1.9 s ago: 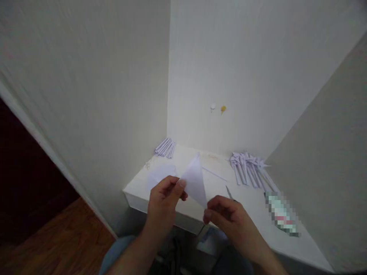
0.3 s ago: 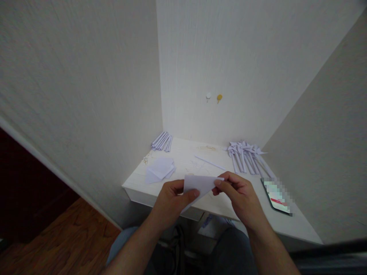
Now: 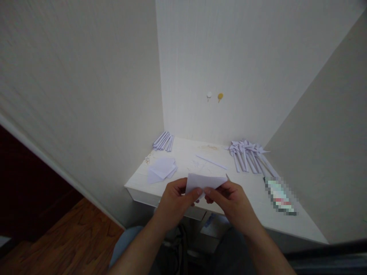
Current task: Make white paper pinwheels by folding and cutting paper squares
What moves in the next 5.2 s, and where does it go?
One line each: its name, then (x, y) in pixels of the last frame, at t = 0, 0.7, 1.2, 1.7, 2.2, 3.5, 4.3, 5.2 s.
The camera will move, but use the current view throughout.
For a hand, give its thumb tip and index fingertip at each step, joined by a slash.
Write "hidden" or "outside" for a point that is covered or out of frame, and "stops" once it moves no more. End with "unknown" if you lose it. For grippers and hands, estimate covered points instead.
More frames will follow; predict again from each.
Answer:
creased white paper square: (202, 183) (207, 177) (206, 176) (209, 177) (204, 178) (172, 234) (197, 231) (202, 207)
left hand: (203, 190)/(203, 191) (198, 189)/(196, 193) (198, 190)/(194, 194) (192, 189)/(191, 189) (185, 185)/(183, 186) (169, 209)/(180, 217) (197, 219)/(193, 223) (192, 211)/(196, 204)
right hand: (203, 190)/(203, 192) (206, 184)/(208, 189) (212, 179)/(213, 186) (221, 178)/(220, 186) (219, 184)/(221, 194) (193, 220)/(191, 226) (203, 230)/(203, 229) (220, 202)/(216, 197)

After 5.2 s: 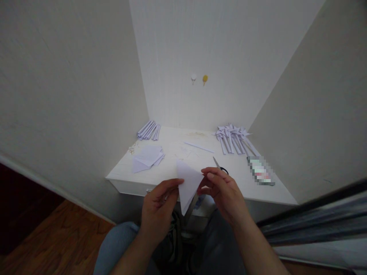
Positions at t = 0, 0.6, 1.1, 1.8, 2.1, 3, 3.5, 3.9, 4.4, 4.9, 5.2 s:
creased white paper square: (188, 183) (182, 194) (184, 185) (189, 189) (192, 194) (196, 205) (196, 194) (196, 187) (196, 201) (197, 207) (197, 207)
left hand: (178, 189)/(182, 182) (176, 183)/(173, 191) (178, 183)/(176, 192) (181, 186)/(182, 195) (180, 188)/(176, 176) (186, 188)/(189, 189) (187, 184)/(188, 182) (181, 178)/(179, 180) (175, 178)/(178, 182) (178, 181)/(180, 184) (178, 182)/(179, 184)
right hand: (206, 175)/(202, 172) (192, 188)/(193, 180) (184, 192)/(186, 198) (196, 183)/(195, 183) (199, 180)/(200, 186) (197, 184)/(198, 190) (198, 178)/(200, 185) (204, 173)/(204, 179) (205, 184)/(201, 177) (207, 192)/(202, 183) (208, 192)/(204, 184)

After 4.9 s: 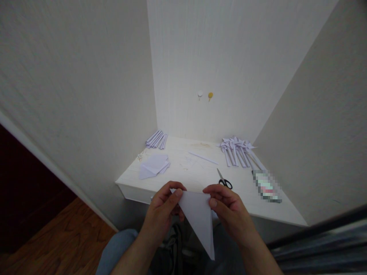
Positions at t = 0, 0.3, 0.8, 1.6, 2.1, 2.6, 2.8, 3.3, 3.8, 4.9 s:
creased white paper square: (198, 214) (198, 215) (197, 210) (189, 201) (193, 205) (189, 205) (184, 202) (169, 185) (172, 186) (163, 198)
black-handled scissors: (223, 180) (223, 180) (223, 180) (223, 180) (223, 180) (223, 180) (223, 180) (223, 181) (227, 195) (205, 214)
left hand: (182, 189)/(183, 191) (182, 189)/(182, 192) (185, 190)/(182, 190) (192, 194)/(193, 195) (192, 202)/(189, 216) (186, 202)/(185, 218) (182, 199)/(183, 207) (177, 190)/(176, 201) (183, 196)/(182, 202) (176, 204)/(176, 210)
right hand: (207, 201)/(204, 192) (208, 201)/(205, 193) (205, 195)/(204, 193) (197, 194)/(200, 200) (197, 190)/(201, 198) (190, 188)/(194, 198) (185, 184)/(188, 195) (221, 183)/(224, 186) (230, 201)/(234, 203) (193, 215)/(195, 216)

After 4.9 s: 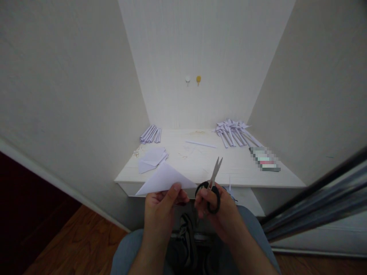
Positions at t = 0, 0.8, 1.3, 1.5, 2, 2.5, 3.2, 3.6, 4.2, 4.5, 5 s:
creased white paper square: (166, 180) (171, 184) (161, 187) (163, 189) (162, 191) (161, 190) (161, 191) (163, 192) (165, 194) stops
black-handled scissors: (211, 186) (207, 191) (200, 218) (198, 222) (198, 225) (199, 228) (198, 227) (199, 227) (198, 224) stops
left hand: (180, 183)/(181, 189) (184, 191)/(185, 198) (176, 192)/(175, 192) (177, 192)/(177, 195) (179, 197)/(176, 197) (179, 199)/(178, 208) (178, 200)/(179, 211) (178, 197)/(179, 209) stops
right hand: (199, 190)/(201, 192) (191, 197)/(202, 183) (193, 236)/(202, 229) (192, 244)/(200, 238) (192, 252)/(194, 242) (191, 252)/(201, 251) (193, 251)/(207, 250) (193, 246)/(209, 248) (194, 248)/(206, 248) (195, 245)/(207, 248) (194, 243)/(207, 245)

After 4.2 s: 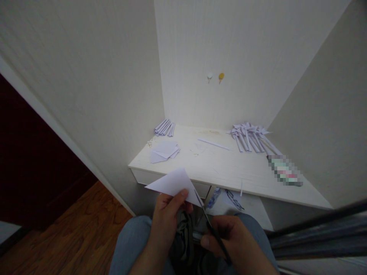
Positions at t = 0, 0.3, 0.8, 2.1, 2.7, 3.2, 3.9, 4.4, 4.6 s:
creased white paper square: (177, 186) (178, 187) (180, 187) (191, 148) (187, 161) (170, 167) (169, 167) (177, 167) (178, 167)
black-handled scissors: (208, 221) (208, 221) (209, 219) (210, 159) (222, 163) (225, 163) (228, 163) stops
left hand: (187, 190)/(189, 199) (186, 190)/(188, 199) (188, 192)/(189, 202) (199, 152)/(195, 160) (194, 164)/(192, 171) (180, 172)/(175, 177) (176, 173)/(173, 180) (180, 172)/(179, 184) (180, 174)/(179, 185)
right hand: (201, 243)/(213, 246) (202, 241)/(214, 247) (201, 238)/(214, 244) (204, 163)/(210, 172) (223, 173)/(227, 171) (228, 166)/(231, 167) (233, 166)/(233, 166) stops

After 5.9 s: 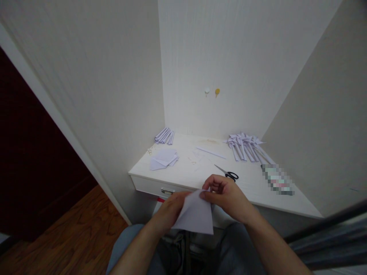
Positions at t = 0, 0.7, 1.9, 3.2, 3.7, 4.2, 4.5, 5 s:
creased white paper square: (197, 214) (193, 199) (196, 199) (185, 173) (190, 161) (194, 164) stops
black-handled scissors: (228, 173) (228, 173) (228, 173) (231, 165) (214, 208) stops
right hand: (200, 195)/(204, 191) (197, 195)/(203, 196) (202, 192)/(201, 195) (230, 168)/(234, 172) (206, 224)/(212, 221) (203, 227)/(212, 223) (204, 225)/(213, 222) (205, 224)/(218, 225)

